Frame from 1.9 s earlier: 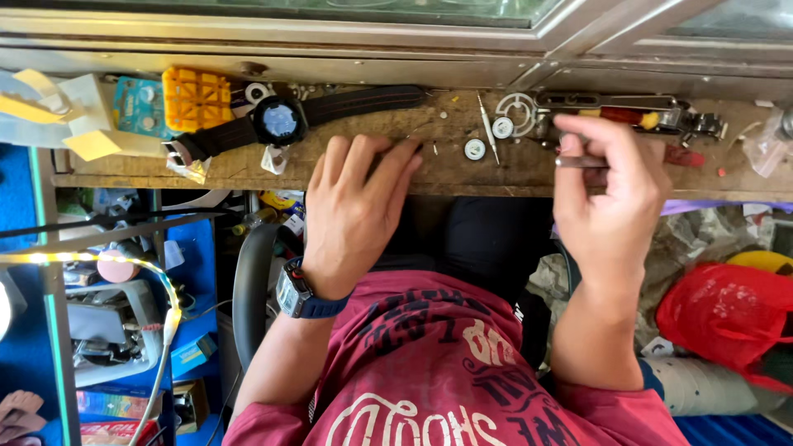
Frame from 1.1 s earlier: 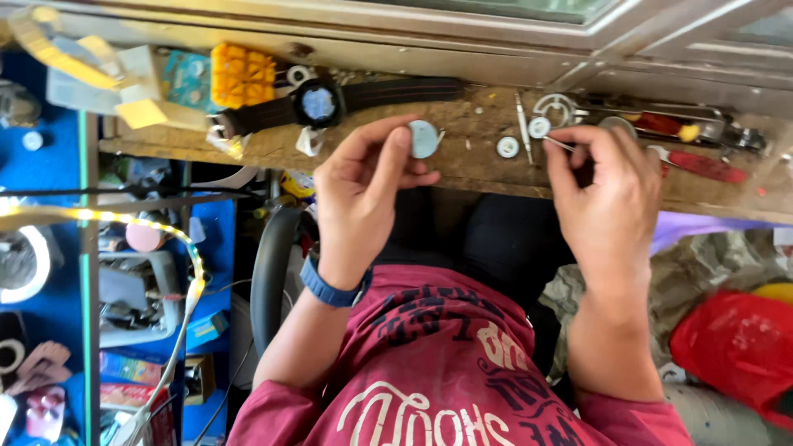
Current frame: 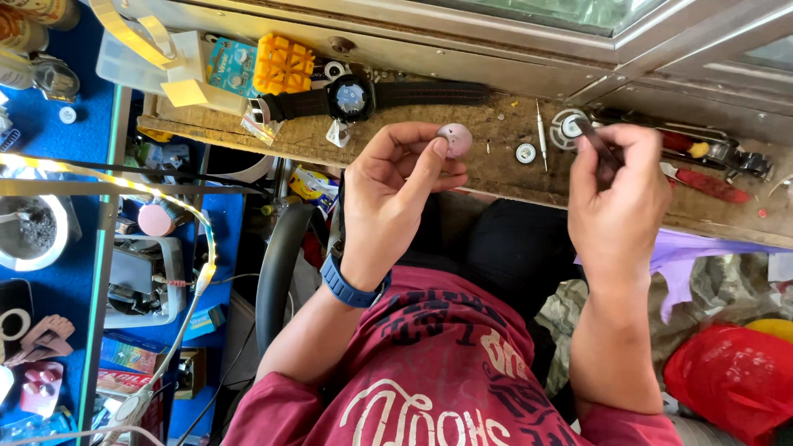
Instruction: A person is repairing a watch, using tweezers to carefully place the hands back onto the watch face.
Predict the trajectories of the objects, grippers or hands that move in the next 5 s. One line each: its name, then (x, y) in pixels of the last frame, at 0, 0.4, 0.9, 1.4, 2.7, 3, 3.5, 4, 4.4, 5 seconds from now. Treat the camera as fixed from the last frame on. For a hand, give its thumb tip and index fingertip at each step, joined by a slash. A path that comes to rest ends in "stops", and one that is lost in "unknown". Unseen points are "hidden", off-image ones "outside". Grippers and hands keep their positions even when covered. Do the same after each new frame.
metal tweezers: (598, 146) (622, 154) (596, 140) (570, 151) (576, 150) (578, 153) (590, 158) (590, 162) (582, 168) (579, 191)
glossy black watch dial with stem: (454, 140) (473, 142) (492, 147) (507, 155) (510, 159) (512, 161) (515, 163) (520, 167) (519, 172) (522, 165)
small round white watch movement: (572, 126) (551, 153) (527, 154) (510, 161) hidden hidden hidden hidden hidden hidden
left hand: (440, 146)/(444, 138) (462, 148)/(462, 140) (479, 152)/(481, 141) (488, 157)/(500, 140) (493, 164)/(509, 142) (497, 170)/(509, 148) (510, 178)/(518, 155) (511, 184)/(524, 160) (514, 182)/(526, 163) (505, 174)/(507, 127)
right hand: (584, 144)/(599, 139) (583, 152)/(566, 144) (543, 158)/(540, 150) (525, 159)/(525, 145) (528, 159)/(530, 149) (526, 159)/(531, 151) (542, 167)/(551, 158) (533, 170)/(552, 163) (532, 173)/(547, 168) (543, 169)/(557, 169)

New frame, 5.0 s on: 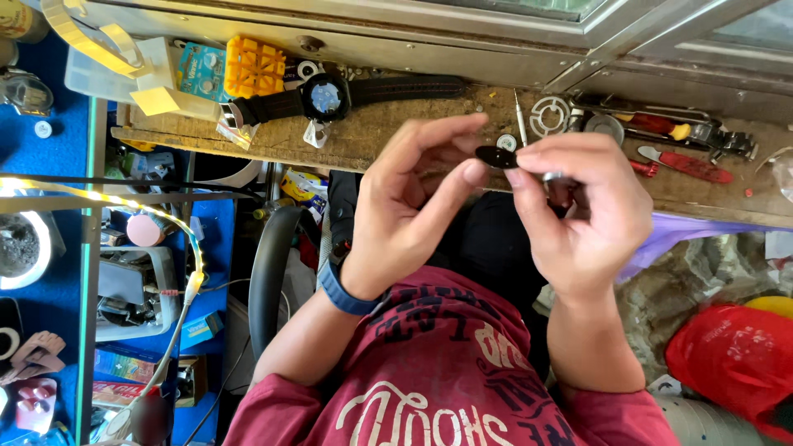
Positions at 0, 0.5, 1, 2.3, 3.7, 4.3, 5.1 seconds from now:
metal tweezers: (555, 181) (539, 179) (542, 163) (662, 156) (535, 154) (532, 156) (503, 127)
glossy black watch dial with stem: (497, 157) (494, 157) (488, 153) (421, 154) (428, 155) stops
left hand: (478, 168)/(477, 120) (474, 172)/(486, 138) (471, 165)/(481, 122) (426, 170)/(420, 140) (462, 167)/(455, 134) (470, 168)/(462, 143) (447, 150)/(447, 133)
right hand: (518, 160)/(532, 159) (519, 166)/(523, 169) (513, 157)/(533, 146) (664, 161)/(619, 158) (496, 144)/(504, 143) (494, 145)/(504, 145) (477, 136)/(482, 123)

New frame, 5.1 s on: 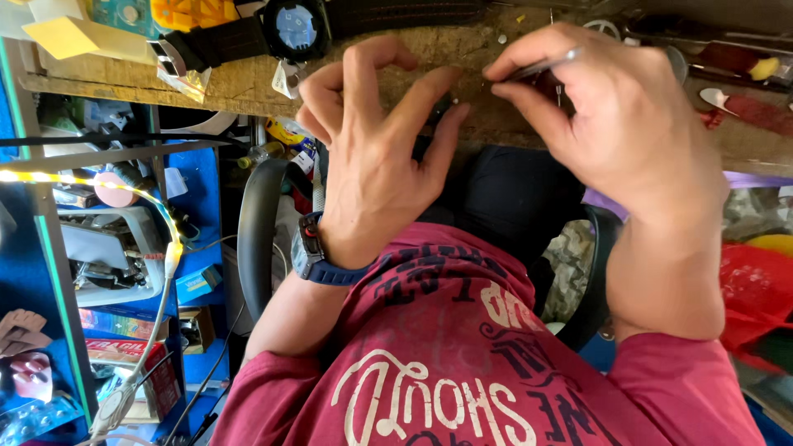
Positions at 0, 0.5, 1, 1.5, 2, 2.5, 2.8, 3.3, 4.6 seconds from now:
metal tweezers: (535, 68) (555, 50) (566, 43) (617, 36) (625, 47) (640, 57) (654, 67) (673, 89) (553, 156)
tiny silver watch hand: (483, 81) (483, 81) (485, 82) (493, 77) (495, 94) (504, 111) (508, 114) (513, 112) (477, 92)
left hand: (458, 103)/(459, 79) (448, 100)/(448, 79) (461, 98)/(460, 81) (454, 105)/(445, 68) (479, 104)/(488, 86) (501, 121)/(510, 111) (501, 122)/(509, 120) (508, 120)/(518, 118) (439, 132)/(436, 84)
right hand: (498, 80)/(507, 62) (495, 74)/(507, 61) (500, 69)/(514, 60) (540, 50)/(565, 46) (553, 67)/(580, 60) (569, 81)/(591, 72) (568, 91)/(597, 80) (573, 108)/(603, 96) (507, 123)/(512, 133)

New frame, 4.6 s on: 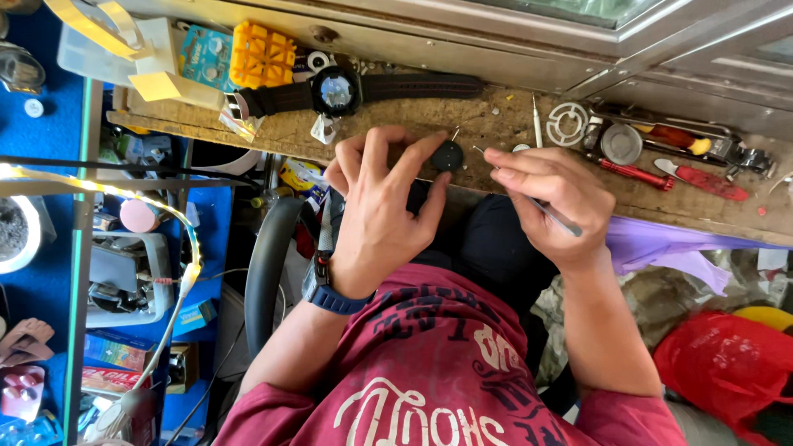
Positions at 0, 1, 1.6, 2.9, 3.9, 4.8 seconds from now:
metal tweezers: (535, 198) (504, 212) (500, 213) (504, 214) (511, 208) (506, 195)
tiny silver watch hand: (476, 147) (453, 150) stops
right hand: (499, 171)/(503, 179) (480, 183)/(474, 183) (475, 181)/(472, 185) (480, 182)/(475, 185) (478, 187)/(479, 185) (478, 174)/(487, 178)

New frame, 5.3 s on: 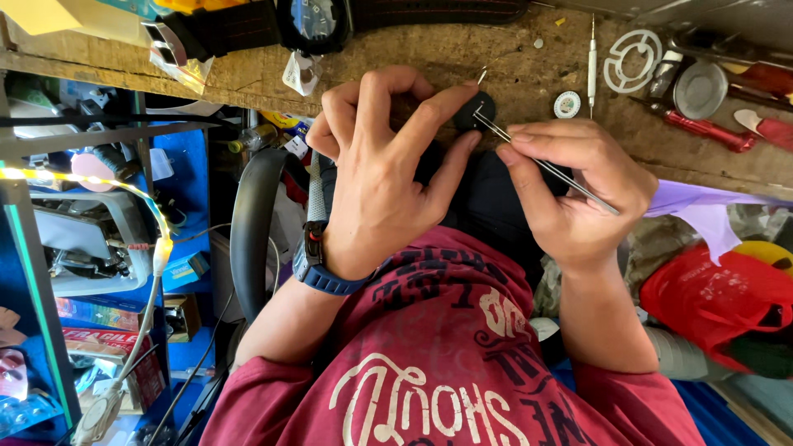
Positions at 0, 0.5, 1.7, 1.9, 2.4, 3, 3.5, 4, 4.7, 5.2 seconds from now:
metal tweezers: (548, 166) (546, 165) (595, 171) (595, 169) (556, 157) (537, 144) (536, 144) (532, 141) stops
right hand: (507, 139)/(521, 143) (505, 137)/(520, 145) (579, 163)/(573, 152) (577, 169)/(573, 158) (546, 135)/(529, 122) (523, 129)/(496, 120) (527, 131)/(494, 120) stops

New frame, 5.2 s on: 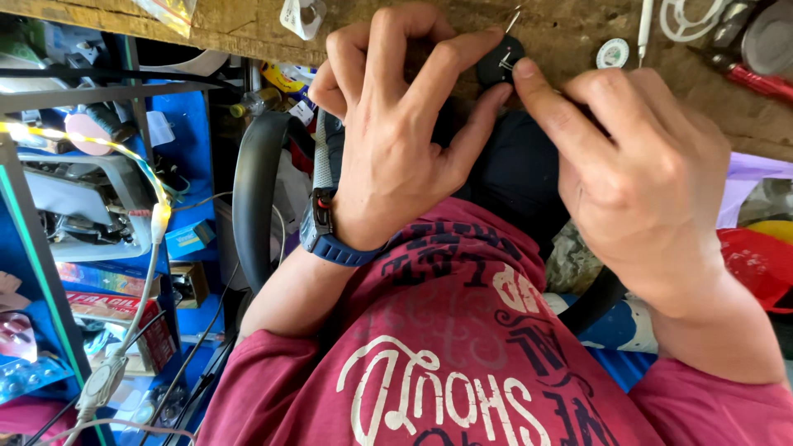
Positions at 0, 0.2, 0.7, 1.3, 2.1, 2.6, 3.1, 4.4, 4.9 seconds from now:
metal tweezers: (564, 94) (565, 96) (578, 91) (577, 93) (572, 100) (571, 100) (586, 97) (584, 87) (589, 97)
left hand: (504, 82)/(498, 39) (507, 82)/(500, 37) (510, 80)/(503, 36) (509, 78)/(503, 35) (506, 76)/(501, 32) (506, 79)/(496, 40) (506, 77)/(495, 38) (512, 72)/(501, 29) (510, 67)/(501, 29)

